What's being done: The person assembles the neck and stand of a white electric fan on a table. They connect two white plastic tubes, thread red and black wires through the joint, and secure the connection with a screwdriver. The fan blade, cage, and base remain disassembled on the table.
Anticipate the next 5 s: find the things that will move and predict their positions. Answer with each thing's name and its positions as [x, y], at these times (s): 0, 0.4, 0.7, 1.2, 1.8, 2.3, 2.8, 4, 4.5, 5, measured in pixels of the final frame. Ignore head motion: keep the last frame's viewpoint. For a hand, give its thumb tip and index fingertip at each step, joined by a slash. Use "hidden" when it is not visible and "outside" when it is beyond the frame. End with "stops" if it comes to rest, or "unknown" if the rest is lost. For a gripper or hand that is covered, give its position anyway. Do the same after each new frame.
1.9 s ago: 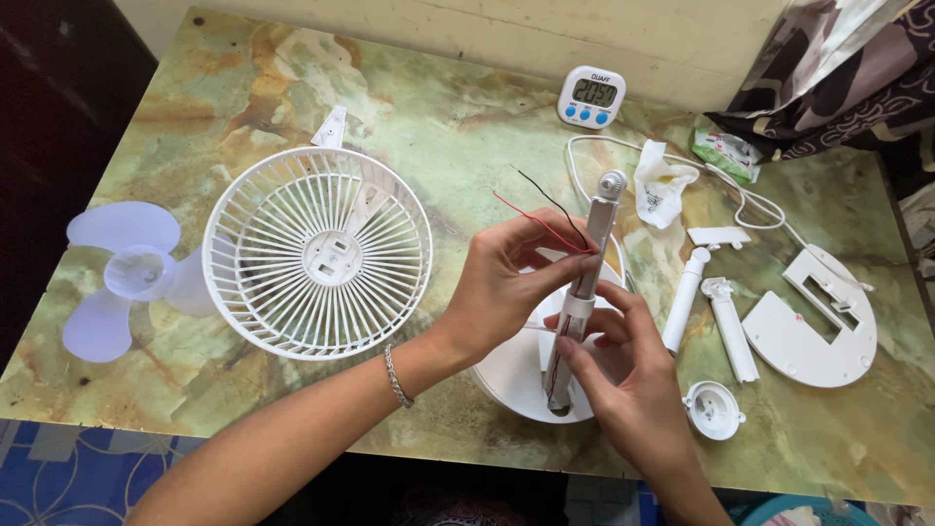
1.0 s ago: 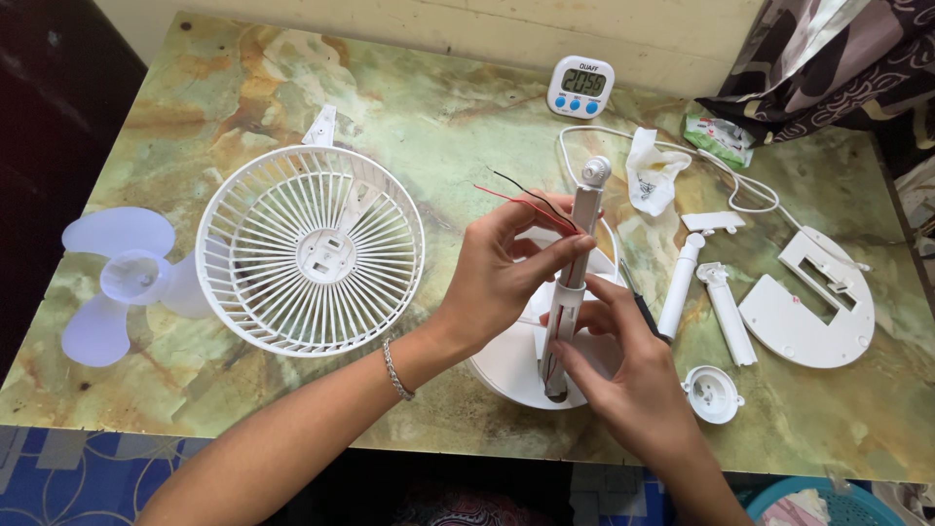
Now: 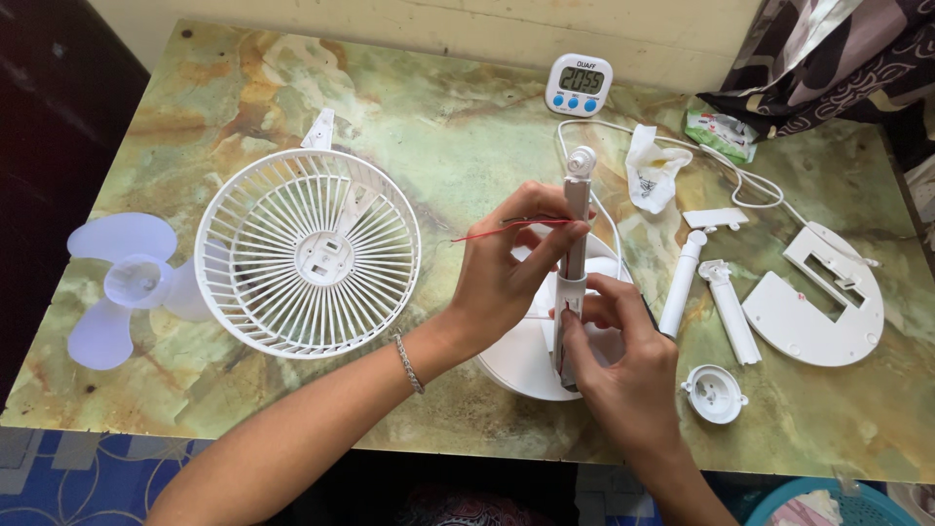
white plastic neck tube half with round hinge end: [681, 283] [681, 283] [681, 283] [681, 283] [683, 280] [697, 235] [700, 265] [587, 221] [577, 229] [597, 226]
red and black wires: [523, 222] [521, 228] [519, 223] [507, 227] [518, 225] [517, 228] [513, 232] [526, 194] [532, 183] [529, 174]
white fan stand with round base: [555, 333] [548, 335] [546, 332] [547, 319] [560, 315] [555, 320] [543, 327] [542, 323] stops
left hand: [581, 231]/[579, 217] [579, 229]/[568, 220] [576, 227]/[567, 219] [564, 226]/[554, 218] [566, 225]/[555, 220] [569, 230]/[560, 218] [570, 231]/[565, 220] [571, 206]/[565, 209] [573, 198]/[566, 200] [568, 189]/[559, 195]
right hand: [565, 315]/[587, 277] [559, 327]/[587, 268] [555, 327]/[582, 269] [732, 268]/[763, 232] [700, 256]/[721, 241] [681, 244]/[703, 232] [790, 221]/[784, 214] [605, 142]/[623, 124] [600, 156]/[618, 132] [588, 130]/[603, 118]

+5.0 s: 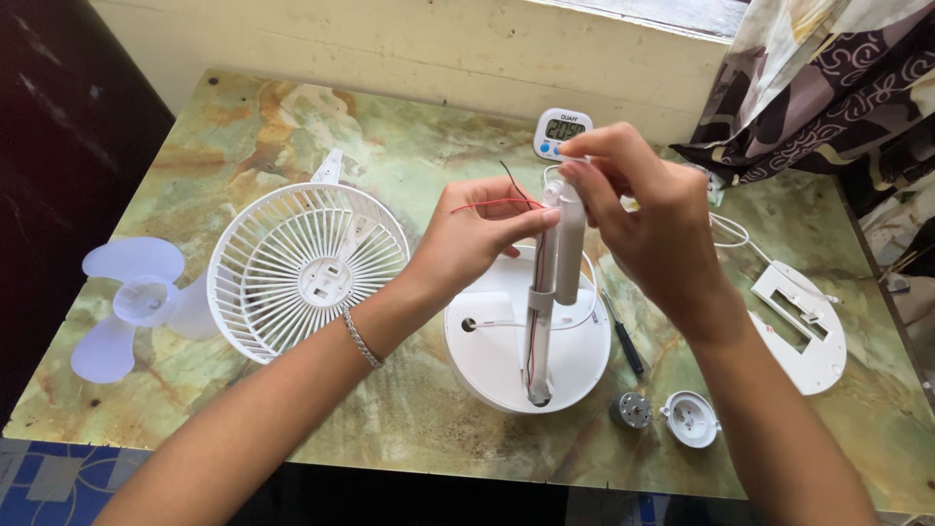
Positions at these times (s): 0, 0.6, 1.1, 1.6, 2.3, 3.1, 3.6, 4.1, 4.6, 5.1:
white plastic neck tube half with round hinge end: [571, 241] [557, 242] [548, 243] [560, 238] [566, 235] [577, 227] [574, 227] [565, 230] [558, 222] [560, 222]
red and black wires: [514, 200] [538, 212] [503, 206] [540, 224] [567, 206] stops
white fan stand with round base: [529, 332] [527, 330] [533, 347] [540, 349] [543, 339] [561, 337] [562, 338] [560, 344] [562, 335] [564, 332]
left hand: [549, 215]/[542, 222] [556, 217]/[530, 217] [540, 219]/[532, 210] [544, 202]/[548, 191] [554, 177]/[555, 171] [527, 253]/[479, 210] [572, 278]/[569, 259] stops
right hand: [562, 161]/[574, 151] [580, 166]/[590, 154] [542, 191]/[551, 159] [568, 192]/[560, 146] [562, 206]/[585, 135] [564, 238]/[613, 171] [562, 241]/[607, 177] [589, 272]/[581, 226] [586, 251]/[585, 213] [585, 246]/[594, 202]

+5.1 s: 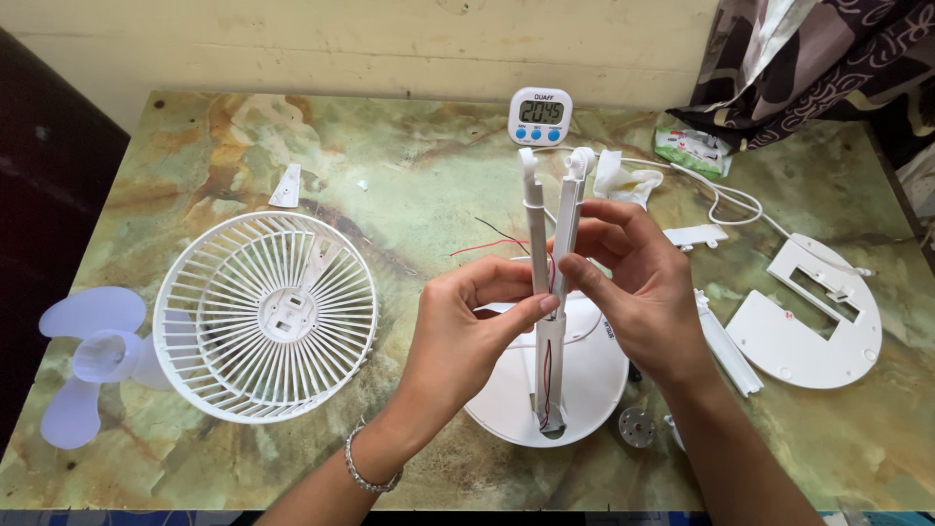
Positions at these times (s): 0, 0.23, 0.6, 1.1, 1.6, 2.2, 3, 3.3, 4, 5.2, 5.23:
white plastic neck tube half with round hinge end: [536, 234] [550, 230] [552, 229] [557, 230] [554, 236] [577, 250] [559, 250] [561, 250] [564, 254] [560, 272] [559, 272]
white fan stand with round base: [546, 365] [545, 363] [546, 363] [545, 367] [542, 376] [541, 391] [542, 394] [542, 394] [539, 386] [530, 398] [530, 397]
left hand: [549, 305]/[548, 281] [552, 302]/[552, 279] [555, 299]/[554, 277] [555, 301]/[554, 283] [555, 306]/[551, 291] [553, 313]/[561, 300] [549, 318]/[558, 304] [556, 324]/[560, 302] [554, 322]/[567, 297] [554, 386]/[526, 326] [553, 388]/[526, 327]
right hand: [565, 264]/[573, 208] [564, 265]/[575, 208] [567, 259]/[584, 203] [567, 255]/[584, 206] [565, 260]/[559, 220] [562, 270]/[556, 250] [546, 277]/[550, 263] [545, 281]/[551, 271] [569, 260]/[565, 240] [574, 273]/[565, 255] [572, 274]/[564, 256]

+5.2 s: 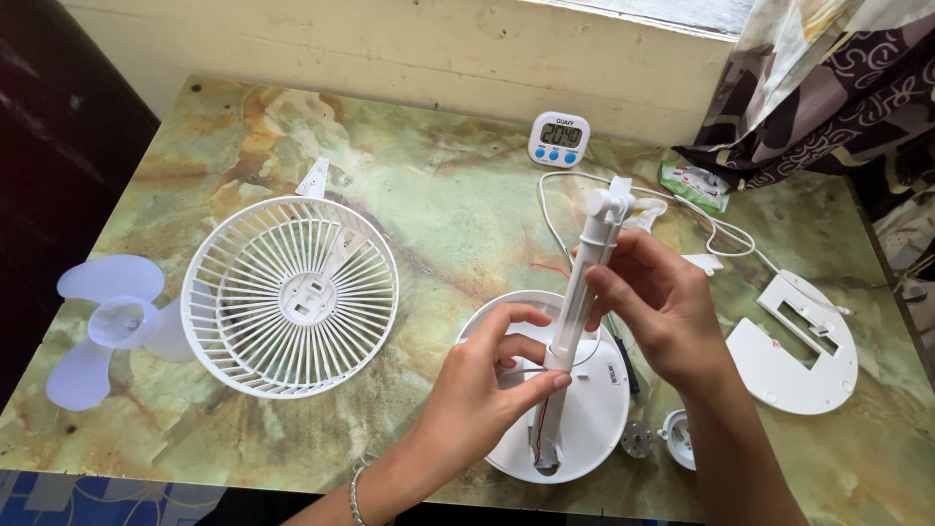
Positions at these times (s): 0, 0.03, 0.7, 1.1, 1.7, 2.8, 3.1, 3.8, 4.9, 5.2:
white plastic neck tube half with round hinge end: [581, 273] [580, 273] [587, 277] [606, 291] [597, 297] [589, 317] [598, 299] [577, 272] [568, 298] [565, 303]
red and black wires: [558, 270] [558, 270] [558, 270] [519, 293] [515, 274] [541, 252] [575, 246] [572, 199] [600, 184] [623, 182]
white fan stand with round base: [545, 389] [545, 388] [543, 388] [544, 401] [541, 410] [534, 429] [536, 404] [539, 389] [560, 406] [565, 404]
left hand: [570, 378]/[545, 321] [569, 380]/[544, 323] [574, 384]/[550, 343] [546, 318]/[560, 291] [549, 283]/[565, 285] [574, 271]/[576, 271] [582, 244]/[586, 247] [575, 212]/[572, 213] stops
right hand: [594, 275]/[585, 259] [592, 276]/[584, 260] [600, 275]/[581, 263] [625, 281]/[598, 258] [612, 300]/[593, 266] [596, 332]/[592, 265] [606, 317]/[612, 248] [589, 275]/[600, 206] [566, 327]/[584, 211] [559, 336]/[591, 214]

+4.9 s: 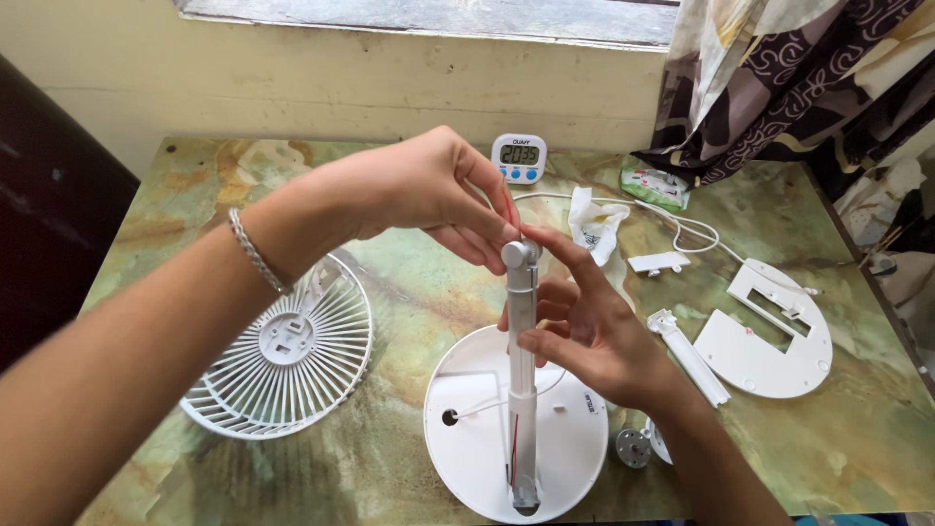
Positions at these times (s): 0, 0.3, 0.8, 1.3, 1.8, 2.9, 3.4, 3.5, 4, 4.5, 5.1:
white plastic neck tube half with round hinge end: [520, 317] [514, 322] [502, 315] [509, 316] [511, 323] [496, 337] [493, 338] [495, 342] [513, 328] [502, 306] [495, 293]
red and black wires: [510, 212] [517, 212] [510, 217] [526, 253] [540, 231] [500, 235] [515, 232] [514, 235] [509, 244] [494, 228] [485, 227]
black-handled screwdriver: [596, 366] [596, 366] [596, 366] [596, 366] [596, 366] [596, 366] [596, 366] [596, 366] [589, 351] [609, 254] [551, 273]
white fan stand with round base: [516, 424] [509, 424] [502, 424] [501, 425] [504, 425] [487, 438] [476, 424] [477, 426] [482, 394] stops
left hand: [507, 233]/[509, 237] [509, 239]/[508, 237] [518, 230]/[496, 235] [521, 229]/[517, 226] [546, 239]/[535, 233] [503, 241]/[500, 252] [518, 252]/[508, 255] [522, 250]/[517, 258] [501, 244]/[501, 248] [493, 236]/[494, 241] [484, 242]/[492, 243]
right hand: [521, 345]/[526, 232] [512, 355]/[529, 236] [504, 343]/[522, 246] [505, 338]/[514, 258] [504, 357]/[522, 265] [489, 367]/[509, 288] [480, 390]/[519, 323] [475, 390]/[517, 320] [583, 372]/[600, 350] [630, 267]/[636, 241] [576, 310]/[559, 268]

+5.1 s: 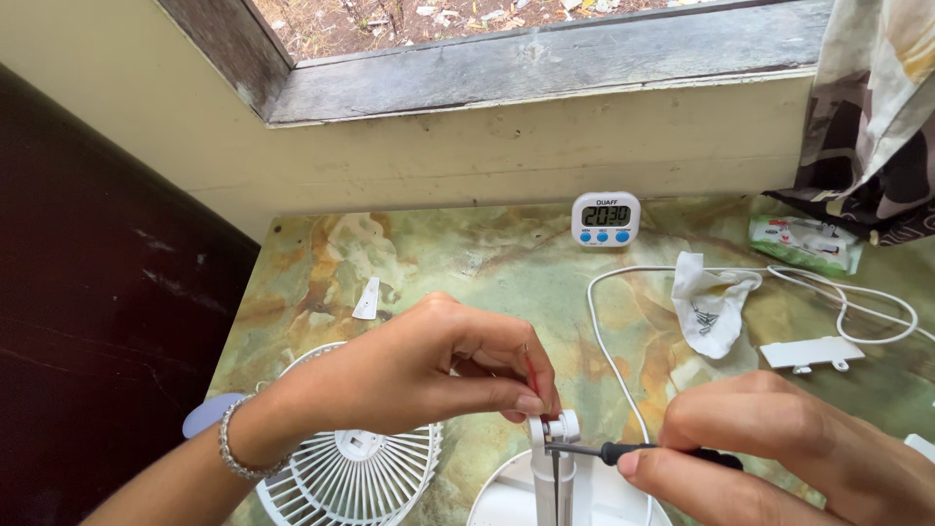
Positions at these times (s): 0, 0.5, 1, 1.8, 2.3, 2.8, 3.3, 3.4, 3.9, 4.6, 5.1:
white plastic neck tube half with round hinge end: [544, 482] [550, 484] [551, 486] [559, 493] [558, 488] [557, 477] [561, 472] [562, 472] [564, 464] [566, 464] [571, 430]
red and black wires: [533, 381] [537, 384] [540, 382] [556, 401] [553, 385] [553, 373] [557, 369] [559, 369] [559, 363] [555, 357] [559, 327]
black-handled screwdriver: [621, 454] [633, 459] [622, 458] [619, 464] [627, 448] [623, 441] [616, 441] [623, 442] [696, 426] [696, 501] hidden
white fan stand with round base: [567, 508] [567, 508] [567, 508] [567, 508] [567, 508] [567, 508] [567, 508] [567, 508] [567, 508] [567, 508] outside
left hand: [531, 405]/[542, 402] [534, 405]/[546, 402] [539, 397]/[551, 395] [556, 399]/[547, 397] [550, 383]/[545, 386] [557, 373]/[539, 380] [559, 359]/[548, 366] [560, 360]/[546, 370] [548, 347]/[551, 357] [550, 348]/[555, 353] [552, 322]/[559, 321]
right hand: [659, 513]/[625, 464] outside/[636, 474] outside/[628, 469] outside/[647, 474] [693, 492]/[660, 454] [665, 482]/[660, 453] [645, 471]/[646, 446] [655, 475]/[658, 453] [725, 455]/[743, 437] [641, 498]/[645, 406] [579, 435]/[562, 406]

